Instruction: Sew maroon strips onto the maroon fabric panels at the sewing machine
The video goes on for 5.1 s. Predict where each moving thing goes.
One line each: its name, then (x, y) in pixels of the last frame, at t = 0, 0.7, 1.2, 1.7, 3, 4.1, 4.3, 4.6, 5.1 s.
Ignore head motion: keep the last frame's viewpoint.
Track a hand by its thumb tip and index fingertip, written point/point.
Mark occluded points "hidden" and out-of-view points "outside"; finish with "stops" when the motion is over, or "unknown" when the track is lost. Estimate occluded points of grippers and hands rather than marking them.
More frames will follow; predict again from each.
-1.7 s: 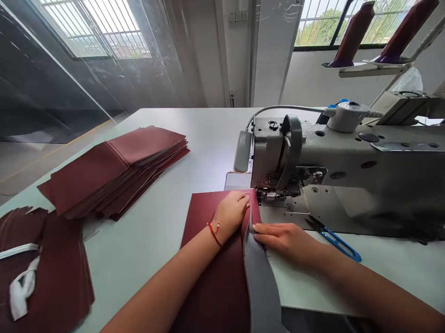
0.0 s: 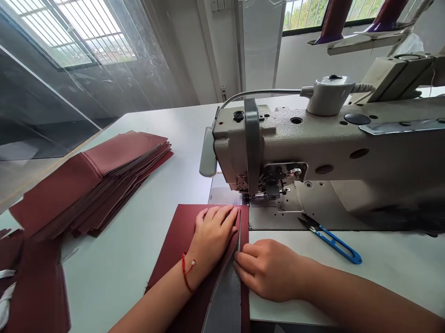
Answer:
maroon fabric panel: (198, 282) (197, 284) (198, 269) (201, 277) (206, 282) (207, 275) (206, 272) (207, 273) (205, 282)
maroon strip with grey backing: (228, 291) (229, 289) (226, 284) (227, 288) (237, 286) (236, 279) (238, 272) (237, 281) (246, 297)
left hand: (232, 223)/(237, 211) (237, 222)/(242, 213) (239, 217)/(246, 210) (241, 214)/(246, 209) (246, 212)/(247, 211) (246, 211)/(246, 213) (244, 210)/(246, 211) (246, 212)/(247, 210) (242, 274)/(259, 267)
right hand: (244, 270)/(249, 275) (250, 275)/(251, 280) (251, 262)/(247, 266) (250, 259)/(250, 265) (259, 261)/(259, 270) (257, 259)/(257, 267) (258, 258)/(258, 268) (257, 254)/(258, 262) outside/(244, 314)

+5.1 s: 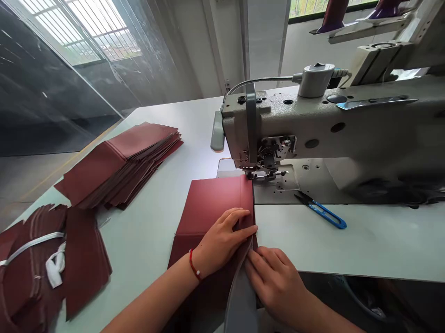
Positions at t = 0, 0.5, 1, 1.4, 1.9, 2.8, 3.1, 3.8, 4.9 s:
maroon fabric panel: (214, 237) (216, 237) (217, 234) (218, 233) (217, 233) (217, 221) (217, 212) (219, 191) (220, 181)
maroon strip with grey backing: (247, 248) (250, 243) (252, 240) (252, 239) (251, 237) (249, 224) (248, 214) (247, 194) (246, 184)
left hand: (244, 233)/(258, 228) (248, 238)/(258, 230) (249, 238)/(259, 229) (249, 237)/(258, 229) (252, 238)/(257, 230) (250, 226)/(249, 209) (249, 215)/(247, 199) (249, 193)/(246, 182) (247, 219)/(247, 212)
right hand: (259, 272)/(245, 260) (264, 271)/(249, 260) (263, 271)/(252, 266) (264, 272)/(251, 265) (269, 253)/(252, 240) (268, 237)/(250, 227) (265, 224)/(249, 216) (263, 203)/(247, 195) (264, 223)/(251, 218)

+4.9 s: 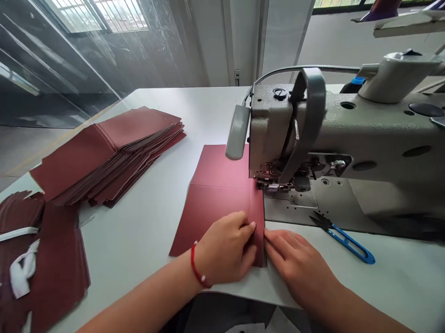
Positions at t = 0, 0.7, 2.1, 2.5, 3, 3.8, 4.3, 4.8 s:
maroon fabric panel: (226, 190) (228, 194) (229, 195) (227, 194) (225, 193) (226, 179) (226, 168) (227, 168)
maroon strip with grey backing: (257, 196) (260, 201) (260, 200) (259, 199) (256, 198) (256, 186) (256, 181) (255, 182)
left hand: (257, 242)/(256, 231) (253, 259)/(255, 256) (260, 271)/(264, 270) (258, 273)/(262, 272) (262, 233)/(265, 208) (258, 215)/(261, 192) (259, 199)/(255, 193) (260, 219)/(260, 220)
right hand: (277, 249)/(260, 239) (287, 266)/(262, 256) (286, 281)/(265, 271) (283, 281)/(261, 268) (284, 285)/(262, 271) (278, 253)/(259, 246) (274, 227)/(259, 224) (274, 228)/(261, 222)

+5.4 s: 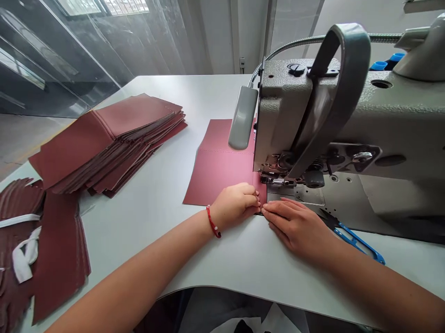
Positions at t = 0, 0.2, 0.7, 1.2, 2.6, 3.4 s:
maroon fabric panel: (227, 155) (228, 152) (226, 145) (228, 142) (223, 142) (164, 243)
maroon strip with grey backing: (258, 173) (258, 173) (253, 149) (252, 147) (256, 145) (206, 220)
blue thread snips: (355, 240) (355, 240) (355, 240) (355, 240) hidden outside
left hand: (260, 205)/(257, 209) (261, 200)/(258, 203) (263, 188)/(254, 191) (260, 177)/(255, 183) (260, 177)/(257, 172) (226, 299)/(225, 268)
right hand: (272, 221)/(258, 213) (271, 215)/(259, 207) (273, 205)/(260, 196) (278, 210)/(261, 200) (317, 232)/(297, 215) outside/(269, 314)

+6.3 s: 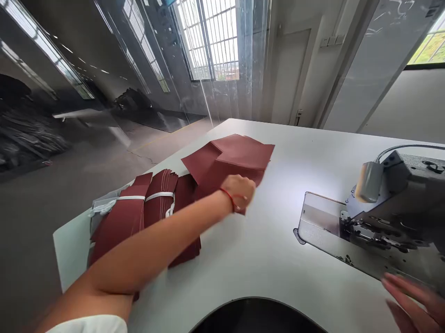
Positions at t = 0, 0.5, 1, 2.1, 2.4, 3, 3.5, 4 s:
maroon fabric panel: (233, 166) (296, 262) (302, 264) (335, 280) (335, 280) (335, 280) (318, 266) (305, 258)
maroon strip with grey backing: (186, 215) (187, 220) (169, 221) outside outside outside (355, 303) (321, 293)
left hand: (247, 196)/(245, 193) (200, 203)/(188, 198) (176, 210)/(171, 205) outside outside outside (351, 232)/(341, 238) (329, 220)/(327, 225)

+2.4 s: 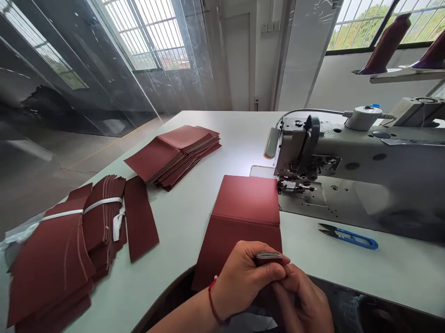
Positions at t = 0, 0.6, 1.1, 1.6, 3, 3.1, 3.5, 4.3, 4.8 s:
maroon strip with grey backing: (280, 292) (280, 298) (277, 233) (263, 232) (265, 234) (266, 233) (269, 229) (267, 236) (265, 241)
left hand: (291, 270)/(291, 265) (290, 273)/(294, 271) (271, 189)/(265, 195) (266, 185)/(266, 190) (268, 196)/(271, 195) (268, 196)/(271, 194) (273, 187)/(271, 193) (271, 202)/(273, 195) (275, 195)/(278, 193)
right hand: (278, 284)/(277, 296) (275, 285)/(282, 307) (267, 205)/(266, 206) (273, 202)/(269, 205) (279, 222)/(278, 227) (281, 218)/(275, 220) (282, 221)/(271, 217) (282, 222)/(279, 227) (285, 230)/(279, 235)

